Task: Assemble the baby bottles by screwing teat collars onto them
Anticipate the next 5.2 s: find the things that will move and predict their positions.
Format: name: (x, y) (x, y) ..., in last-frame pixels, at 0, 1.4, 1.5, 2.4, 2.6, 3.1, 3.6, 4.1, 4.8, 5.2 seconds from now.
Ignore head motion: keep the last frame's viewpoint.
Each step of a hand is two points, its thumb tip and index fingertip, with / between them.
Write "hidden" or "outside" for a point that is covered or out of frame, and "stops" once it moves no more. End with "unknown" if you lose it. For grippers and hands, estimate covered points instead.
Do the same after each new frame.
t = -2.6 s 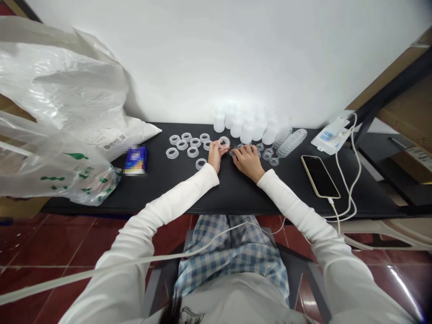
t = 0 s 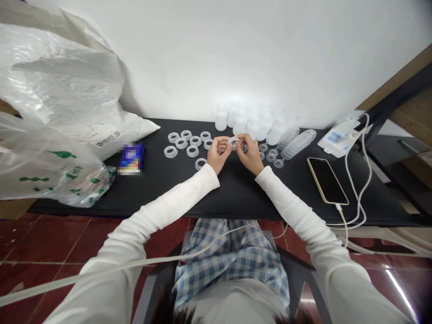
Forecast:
translucent collar ring: (233, 141) (232, 144) (233, 145) (240, 143) (244, 142) (237, 142) (237, 149) (241, 151) stops
clear silicone teat: (234, 143) (237, 140) (238, 140) (246, 143) (249, 142) (245, 145) (244, 148) (247, 151) (249, 154) (249, 153)
frosted baby bottle: (221, 120) (221, 120) (221, 120) (222, 112) (223, 111) (224, 138) (222, 148) (226, 149) (227, 146) (227, 151)
right hand: (235, 141)/(234, 140) (237, 142)/(236, 136) (244, 138)/(239, 133) (237, 142)/(242, 140) (240, 140)/(243, 135) (239, 146)/(238, 140) (244, 149)/(238, 152) (245, 148)/(243, 152) (248, 144)/(243, 162) (237, 157)/(238, 143)

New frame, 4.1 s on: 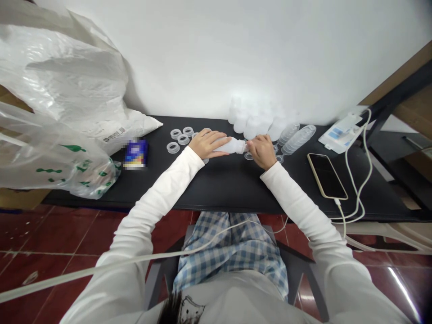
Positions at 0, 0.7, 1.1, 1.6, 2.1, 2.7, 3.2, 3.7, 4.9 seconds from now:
translucent collar ring: (241, 147) (244, 148) (242, 147) (245, 145) (240, 140) (243, 147) (246, 147) (243, 142) (195, 103)
frosted baby bottle: (227, 145) (228, 142) (228, 146) (230, 144) (225, 141) (228, 147) (229, 150) (229, 143) (197, 116)
clear dome cap: (310, 131) (310, 131) (310, 131) (310, 131) (306, 131) (254, 145) (251, 145) (249, 141) (193, 95)
left hand: (228, 155)/(229, 139) (227, 143)/(228, 142) (230, 155)/(232, 137) (233, 152)/(234, 136) (228, 150)/(227, 132) (233, 156)/(232, 138) (237, 150)/(236, 147) (234, 151)/(234, 131) (210, 145)/(208, 139)
right hand: (245, 144)/(244, 148) (248, 139)/(244, 157) (237, 153)/(239, 139) (241, 144)/(245, 139) (302, 120)/(305, 122) (247, 147)/(250, 140) (254, 139)/(248, 139) (243, 137)/(243, 135) (247, 160)/(247, 159)

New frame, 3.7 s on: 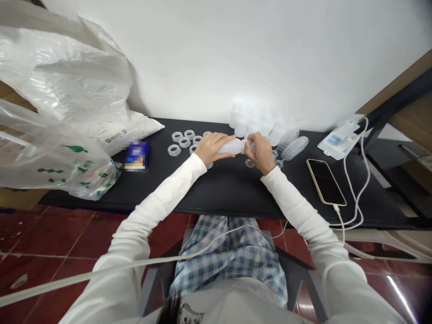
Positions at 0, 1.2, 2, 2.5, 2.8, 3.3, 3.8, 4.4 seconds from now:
translucent collar ring: (243, 147) (197, 107) stops
frosted baby bottle: (229, 147) (198, 120) stops
clear dome cap: (249, 146) (196, 100) stops
translucent collar ring: (209, 165) (209, 165) (234, 144) stops
clear silicone teat: (249, 163) (250, 162) (239, 148) stops
left hand: (234, 155)/(234, 135) (211, 149)/(209, 142) (230, 139)/(229, 142) (237, 143)/(232, 142) (238, 144)/(234, 143) (238, 145)/(233, 144) stops
right hand: (244, 142)/(244, 139) (246, 164)/(247, 163) (239, 147)/(239, 146) (236, 142)/(240, 137) (234, 145)/(233, 148) (235, 145)/(233, 146) stops

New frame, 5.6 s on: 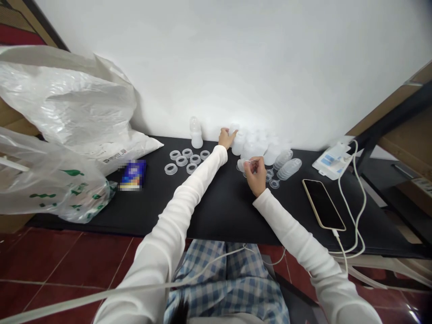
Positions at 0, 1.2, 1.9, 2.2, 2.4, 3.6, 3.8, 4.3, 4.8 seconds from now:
translucent collar ring: (242, 165) (231, 169) (234, 171) (233, 169) (233, 170) (235, 169) (232, 164) (230, 162) (234, 172)
clear silicone teat: (248, 166) (238, 170) (240, 172) (240, 170) (240, 171) (241, 171) (238, 164) (236, 160) (241, 172)
frosted baby bottle: (234, 134) (219, 168) (223, 170) (222, 169) (221, 169) (222, 162) (220, 163) (218, 163) (223, 172)
clear dome cap: (296, 164) (296, 164) (296, 164) (296, 164) (296, 164) (296, 164) (296, 164) (294, 157) (243, 173)
left hand: (236, 131)/(230, 130) (227, 175)/(226, 162) (229, 178)/(231, 161) (229, 176)/(229, 160) (229, 178)/(229, 160) (227, 169)/(231, 165) (226, 170)/(225, 157) (225, 168)/(222, 154) (229, 178)/(230, 164)
right hand: (244, 162)/(249, 164) (237, 171)/(233, 170) (232, 174)/(235, 172) (234, 172)/(234, 167) (231, 177)/(230, 164) (240, 161)/(238, 177) (264, 152)/(264, 150) (291, 150)/(291, 148) (236, 173)/(236, 166)

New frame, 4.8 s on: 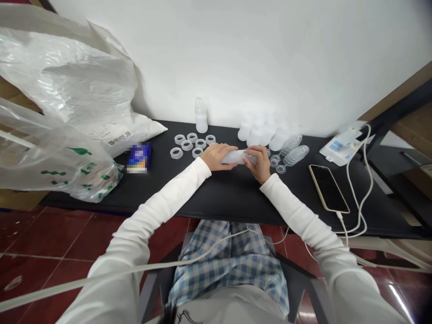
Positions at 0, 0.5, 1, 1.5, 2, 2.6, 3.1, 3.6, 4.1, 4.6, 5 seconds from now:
translucent collar ring: (241, 157) (245, 157) (246, 153) (221, 108) (218, 112) stops
frosted baby bottle: (229, 157) (234, 159) (233, 153) (217, 117) (218, 124) stops
clear dome cap: (251, 157) (251, 157) (251, 154) (224, 100) (217, 104) stops
translucent collar ring: hidden hidden hidden hidden hidden (214, 148) (232, 153) (238, 151) (240, 154) (239, 157) (239, 157)
clear silicone teat: (246, 152) (246, 152) (246, 152) (246, 152) (246, 152) (246, 152) (247, 153) (243, 153) (242, 155) stops
left hand: (235, 163)/(236, 149) (243, 165)/(241, 152) (242, 160)/(240, 147) (226, 113)/(218, 104) (225, 110)/(214, 104) (225, 149)/(220, 144) (234, 156)/(235, 150) (234, 145)/(232, 150) (242, 152)/(237, 151) stops
right hand: (243, 158)/(243, 151) (250, 148)/(244, 152) (247, 147)/(248, 147) (247, 154)/(252, 156) (248, 160)/(250, 158) (250, 161)/(250, 157) (251, 155)/(248, 152) (242, 153)/(244, 150) (242, 151)/(246, 148) (239, 153)/(243, 154) (239, 153)/(243, 155)

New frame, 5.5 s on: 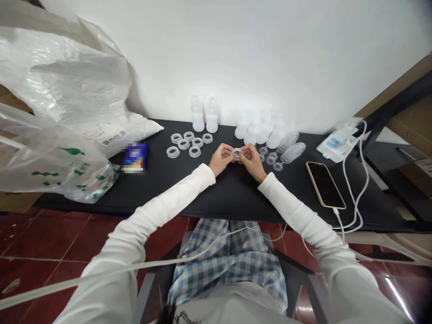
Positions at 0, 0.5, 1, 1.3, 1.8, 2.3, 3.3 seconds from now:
clear silicone teat: (238, 155) (236, 155) (236, 154) (236, 154) (236, 154) (238, 156) (248, 148)
left hand: (239, 154)/(232, 151) (239, 155)/(231, 153) (237, 155)/(230, 152) (236, 155)/(230, 153) (237, 156)/(229, 151) (239, 157)/(230, 154) (234, 148)/(233, 138)
right hand: (236, 152)/(241, 152) (235, 153)/(240, 153) (235, 153)/(240, 152) (235, 152)/(240, 153) (234, 154)/(238, 150) (235, 153)/(241, 153) (247, 144)/(249, 149)

